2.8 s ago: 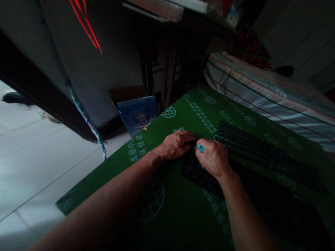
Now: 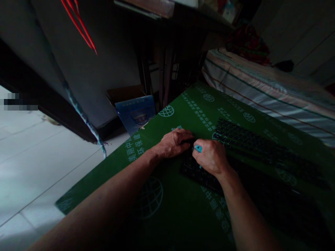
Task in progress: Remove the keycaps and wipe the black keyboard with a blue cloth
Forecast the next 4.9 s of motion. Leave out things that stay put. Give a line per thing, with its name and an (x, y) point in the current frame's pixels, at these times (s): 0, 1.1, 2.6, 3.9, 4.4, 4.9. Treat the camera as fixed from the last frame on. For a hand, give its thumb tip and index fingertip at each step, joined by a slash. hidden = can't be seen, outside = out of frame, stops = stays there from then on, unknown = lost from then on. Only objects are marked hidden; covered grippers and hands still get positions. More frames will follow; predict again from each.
small turquoise keycap tool: (198, 149) (194, 149) (201, 147) (207, 150) stops
right hand: (197, 148)/(195, 151) (194, 146)/(192, 149) (198, 145)/(196, 147) (204, 148)/(203, 150) stops

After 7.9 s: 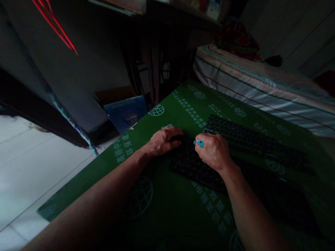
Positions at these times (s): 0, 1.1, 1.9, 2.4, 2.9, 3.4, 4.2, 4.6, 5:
small turquoise keycap tool: (200, 144) (194, 148) (193, 149) (196, 150) (197, 149) (197, 149) (197, 146) stops
right hand: (199, 142)/(197, 146) (193, 145)/(192, 149) (193, 149)/(192, 152) (195, 149)/(194, 153) (196, 149)/(195, 152) (196, 149)/(195, 153) (197, 145)/(196, 149) stops

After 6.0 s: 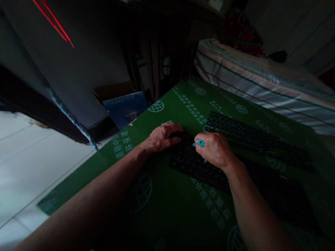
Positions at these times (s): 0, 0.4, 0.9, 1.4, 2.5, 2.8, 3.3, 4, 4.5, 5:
right hand: (200, 143)/(197, 145) (199, 143)/(197, 145) (204, 144)/(201, 147) (204, 144)/(201, 147) (200, 143)/(198, 145) (197, 147)/(196, 150) (200, 149)/(198, 152) (201, 148)/(199, 151) (203, 149)/(200, 152) (203, 149)/(201, 152)

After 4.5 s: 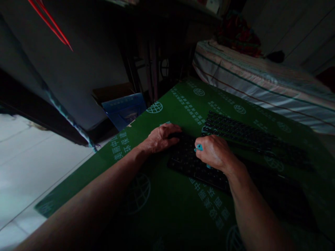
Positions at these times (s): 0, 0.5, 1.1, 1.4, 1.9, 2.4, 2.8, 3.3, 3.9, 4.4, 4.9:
small turquoise keycap tool: (200, 149) (200, 148) (200, 147) (202, 146) (203, 143) (204, 144) (201, 141) (207, 147) (208, 147) (208, 147) (207, 150)
right hand: (201, 150)/(199, 153) (201, 150)/(200, 152) (202, 149)/(199, 152) (202, 147)/(199, 150) (203, 144)/(200, 146) (203, 147)/(199, 148) (202, 145)/(198, 146) (203, 146)/(201, 147) (207, 147)/(204, 150) (206, 148)/(204, 151) (206, 150)/(204, 154)

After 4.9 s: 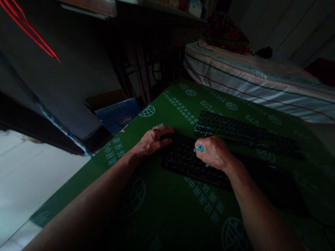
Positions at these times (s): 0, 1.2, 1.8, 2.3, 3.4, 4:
small turquoise keycap tool: (200, 149) (195, 149) (195, 149) (210, 138) (198, 150) (199, 147)
right hand: (199, 149)/(198, 153) (194, 148)/(193, 152) (194, 149)/(193, 152) (203, 137)/(202, 137) (199, 149)/(197, 153) (199, 148)/(197, 150)

